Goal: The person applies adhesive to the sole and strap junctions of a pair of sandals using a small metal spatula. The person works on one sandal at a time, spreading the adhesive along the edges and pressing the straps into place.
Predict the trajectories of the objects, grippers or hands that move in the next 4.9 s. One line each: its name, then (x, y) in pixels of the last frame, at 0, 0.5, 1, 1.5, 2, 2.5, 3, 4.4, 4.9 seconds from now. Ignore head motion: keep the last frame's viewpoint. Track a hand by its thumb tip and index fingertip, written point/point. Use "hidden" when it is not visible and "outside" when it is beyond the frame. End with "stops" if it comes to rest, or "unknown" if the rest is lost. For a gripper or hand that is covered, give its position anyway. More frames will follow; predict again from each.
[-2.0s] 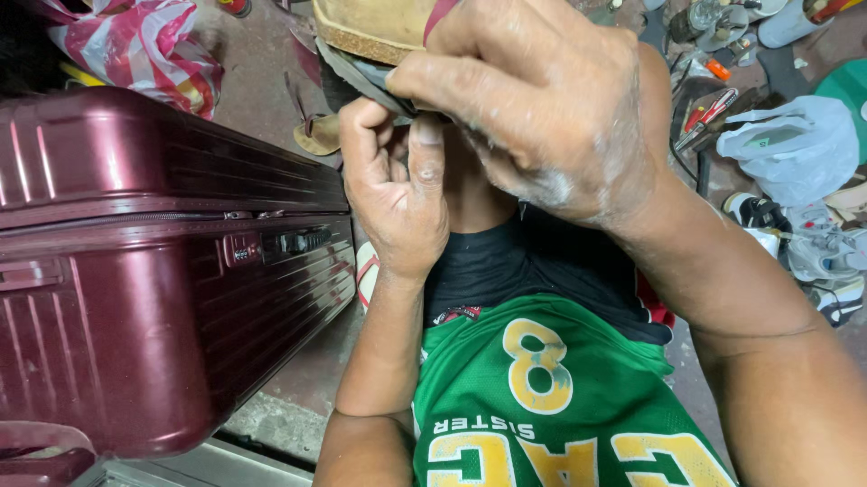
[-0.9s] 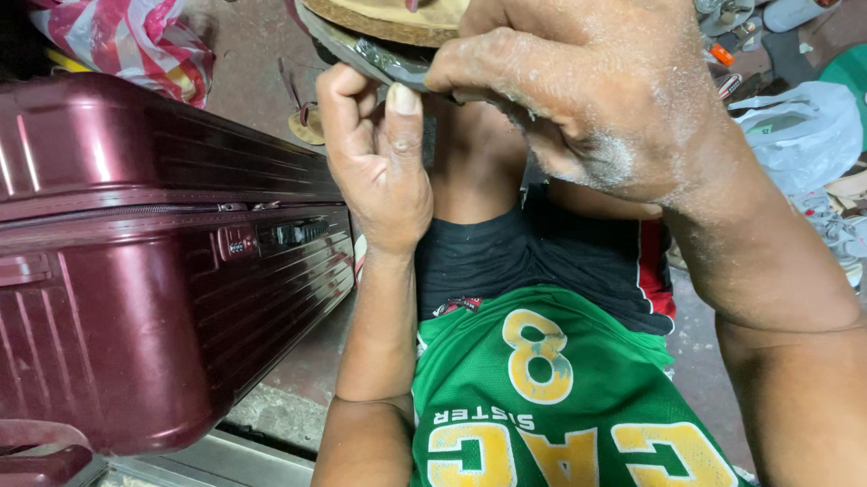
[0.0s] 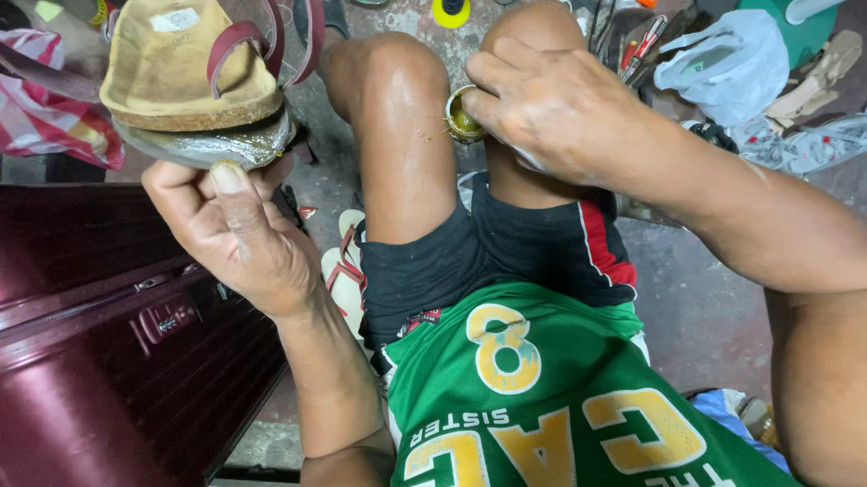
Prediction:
tan sandal with maroon straps: (192, 70) (206, 71) (190, 80) (216, 65) (239, 37) (233, 52) (250, 53) (244, 66) (239, 71)
small metal spatula: hidden hidden (520, 106) (551, 113) (382, 113) (325, 127) (301, 135) (258, 156) (324, 169)
left hand: (218, 175)/(220, 171) (230, 168)/(232, 156) (220, 174)/(227, 163) (246, 159)/(244, 145) (279, 136)/(272, 121) (280, 143)/(269, 126) (288, 144)/(280, 124) (296, 155)/(291, 140) (272, 148)/(276, 136)
right hand: (496, 131)/(487, 106) (504, 124)/(485, 111) (553, 96)/(548, 73) (591, 120)/(596, 105) (460, 154)/(463, 140) (404, 177)/(369, 147) (388, 180)/(364, 151) (358, 198)/(320, 165) (412, 166)/(372, 157)

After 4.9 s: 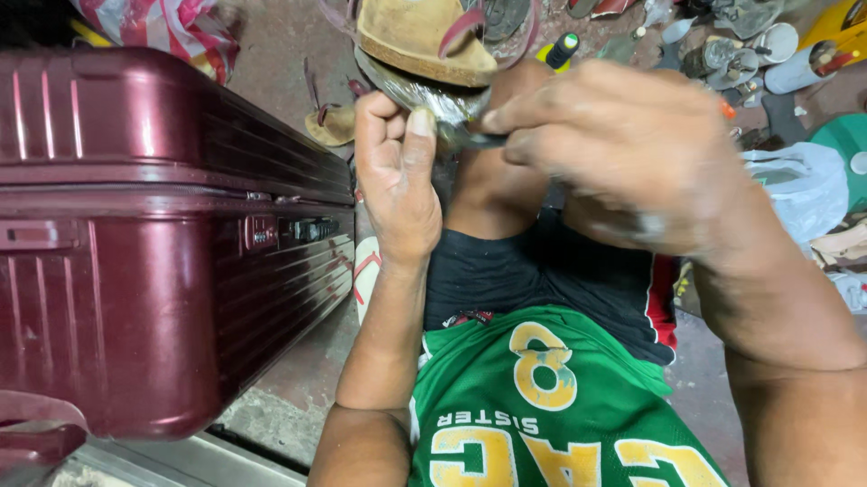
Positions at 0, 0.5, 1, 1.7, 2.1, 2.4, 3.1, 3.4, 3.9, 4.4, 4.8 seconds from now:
tan sandal with maroon straps: (420, 41) (375, 49) (330, 57) (353, 27) (355, 28) (363, 33) (385, 44) (390, 43) (379, 34) (392, 55) (422, 44)
small metal spatula: (481, 137) (661, 87) (655, 107) (647, 136) (607, 131) (557, 124) (447, 90) (461, 85) (589, 83) (480, 79) (428, 65)
left hand: (417, 113)/(419, 105) (338, 86)/(346, 81) (307, 86)/(322, 103) (343, 79)/(348, 78) (350, 95)/(351, 88) (352, 100)/(357, 94) (380, 104)/(382, 98) (386, 100)/(386, 98) (356, 85)/(367, 93) (386, 92)/(389, 103) (449, 135)/(435, 104)
right hand: (555, 159)/(533, 138) (724, 124)/(716, 108) (596, 143)/(599, 136) (622, 133)/(624, 123) (642, 128)/(645, 101) (601, 161)/(623, 114) (481, 139)/(489, 100) (483, 120)/(497, 87) (607, 124)/(645, 80) (522, 133)/(521, 97) (479, 122)/(469, 75)

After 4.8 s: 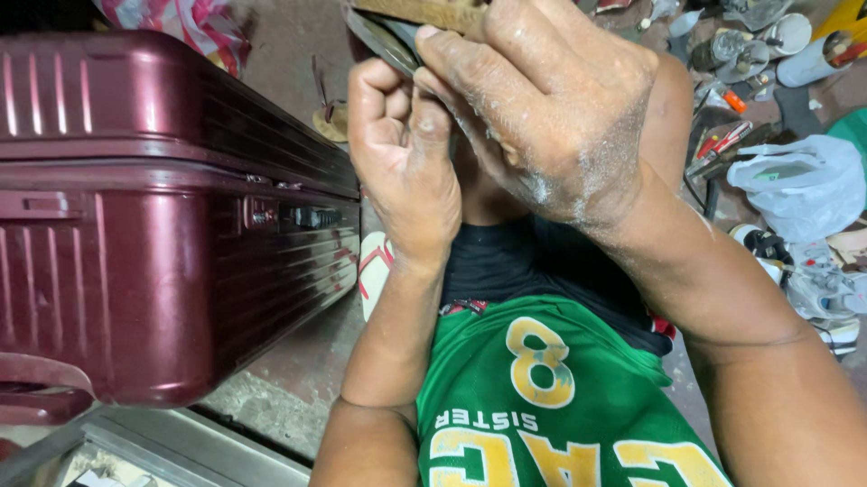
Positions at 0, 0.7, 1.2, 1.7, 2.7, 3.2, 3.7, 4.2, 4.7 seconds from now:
tan sandal with maroon straps: (406, 19) (396, 28) (329, 11) hidden hidden hidden hidden hidden hidden
left hand: (432, 107)/(423, 82) (385, 78)/(385, 83) (311, 69)/(321, 82) (321, 51)/(333, 73) (350, 79)/(349, 101) (412, 88)/(409, 108) (419, 97)/(418, 101) (440, 96)/(426, 95) (413, 101)/(399, 90)
right hand: (460, 92)/(444, 41) (678, 17)/outside (583, 138)/(581, 124) (727, 65)/(710, 70) (627, 71)/(619, 65) (553, 82)/(546, 73) (587, 92)/(579, 72) (539, 104)/(529, 84) (578, 129)/(559, 99)

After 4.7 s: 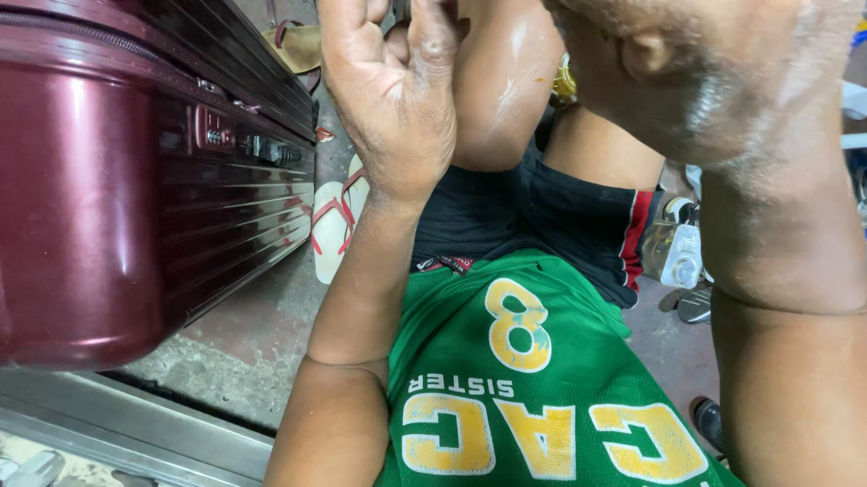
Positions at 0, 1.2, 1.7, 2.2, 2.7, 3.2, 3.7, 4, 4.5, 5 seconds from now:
tan sandal with maroon straps: hidden hidden outside outside outside outside outside outside outside (340, 42)
small metal spatula: hidden hidden (451, 1) (423, 41) (452, 3) outside outside outside outside outside
left hand: (435, 3)/outside outside outside outside/(329, 9) (340, 9)/outside (349, 19)/(348, 5) (327, 25)/(329, 14) (326, 77)/(313, 53) (349, 82)/(342, 62) (277, 152)/(284, 109)
right hand: (600, 68)/(587, 31) (532, 60)/(507, 13) (549, 45)/outside (532, 86)/(487, 25) (516, 60)/(514, 1) (510, 59)/outside (625, 28)/(602, 8) outside outside outside

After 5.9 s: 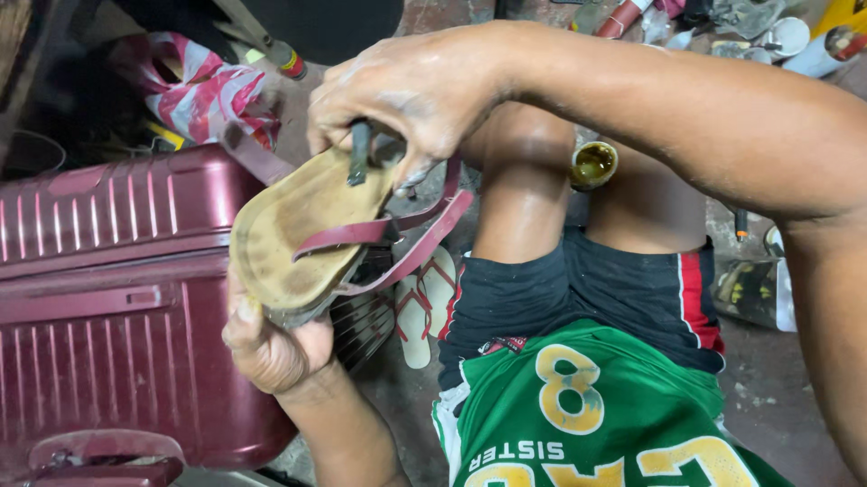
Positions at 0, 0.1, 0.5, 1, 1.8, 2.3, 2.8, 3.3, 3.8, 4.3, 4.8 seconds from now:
tan sandal with maroon straps: (314, 223) (323, 220) (365, 181) (337, 137) (330, 149) (378, 107) (312, 73) (334, 80) (331, 70) (306, 116) (290, 188)
small metal spatula: (359, 152) (377, 138) (435, 111) (432, 130) (409, 196) (479, 93) (417, 62) (421, 80) (425, 99) (429, 119) (617, 86)
left hand: (242, 307)/(255, 224) (239, 300)/(259, 225) (268, 299)/(308, 226) (349, 258)/(306, 250) (298, 207)/(334, 171) (345, 260)/(297, 226) (310, 276)/(279, 255) (421, 226)/(359, 176) (404, 207)/(362, 163) (362, 242)/(355, 184) (337, 279)/(322, 224)
right hand: (409, 196)/(362, 141) (416, 194)/(378, 135) (447, 169)/(431, 113) (418, 153)/(428, 110) (390, 168)/(415, 149) (426, 148)/(460, 110) (372, 130)/(353, 73) (392, 121)/(355, 67) (387, 139)/(360, 74) (396, 169)/(390, 123) (630, 102)/(600, 109)

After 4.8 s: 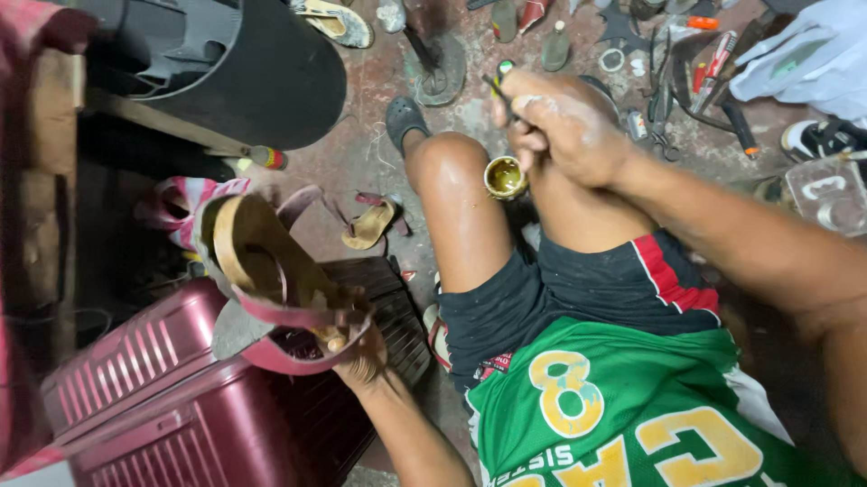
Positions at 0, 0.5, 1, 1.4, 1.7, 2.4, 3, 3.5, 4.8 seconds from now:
tan sandal with maroon straps: (278, 277) (293, 354) (360, 316) (359, 285) (364, 286) (371, 276) (333, 163) (359, 149) (362, 148)
small metal spatula: (503, 95) (508, 160) (506, 156) (395, 220) (310, 238) (324, 190) outside (777, 67) hidden
left hand: (340, 341)/(319, 295) (337, 330)/(340, 305) (365, 314)/(390, 276) (381, 311)/(414, 271) (378, 317)/(411, 270) (382, 310)/(415, 270) (360, 202)/(369, 196) (360, 164)/(378, 166) (338, 156)/(377, 144)
right hand: (518, 105)/(500, 118) (529, 172)/(522, 143) (539, 158)/(527, 136) (478, 193)/(444, 168) (394, 227)/(330, 211) (421, 166)/(391, 147) (756, 16)/(740, 22) (798, 92)/(795, 103) (760, 202)/(762, 200)

